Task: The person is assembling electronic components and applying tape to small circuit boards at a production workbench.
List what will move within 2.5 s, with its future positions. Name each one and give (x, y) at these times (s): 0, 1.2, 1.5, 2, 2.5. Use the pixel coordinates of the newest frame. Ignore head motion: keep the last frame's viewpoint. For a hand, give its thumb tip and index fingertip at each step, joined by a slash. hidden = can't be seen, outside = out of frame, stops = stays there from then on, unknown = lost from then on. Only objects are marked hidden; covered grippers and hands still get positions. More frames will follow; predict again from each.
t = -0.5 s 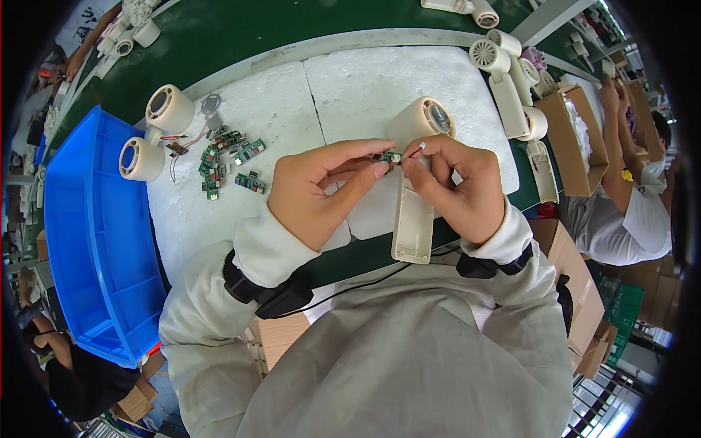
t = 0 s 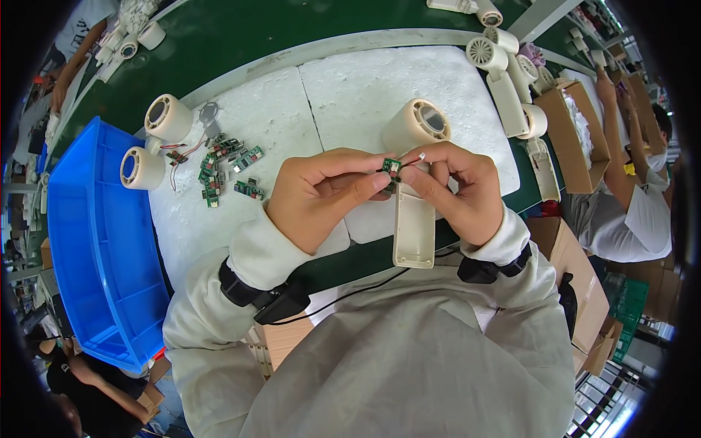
small green circuit board: (391, 166) (376, 184) (376, 182) (363, 174) (348, 166)
cream handheld fan housing with open handle and wires: (414, 204) (393, 206) (391, 208) (393, 212) (408, 218)
left hand: (376, 185)/(391, 161) (374, 195)/(373, 186) (373, 194)/(365, 193) (372, 195)/(359, 195) (358, 175)/(361, 158)
right hand: (410, 179)/(405, 162) (406, 183)/(388, 162) (400, 181)/(385, 162) (393, 185)/(384, 170) (396, 185)/(394, 170)

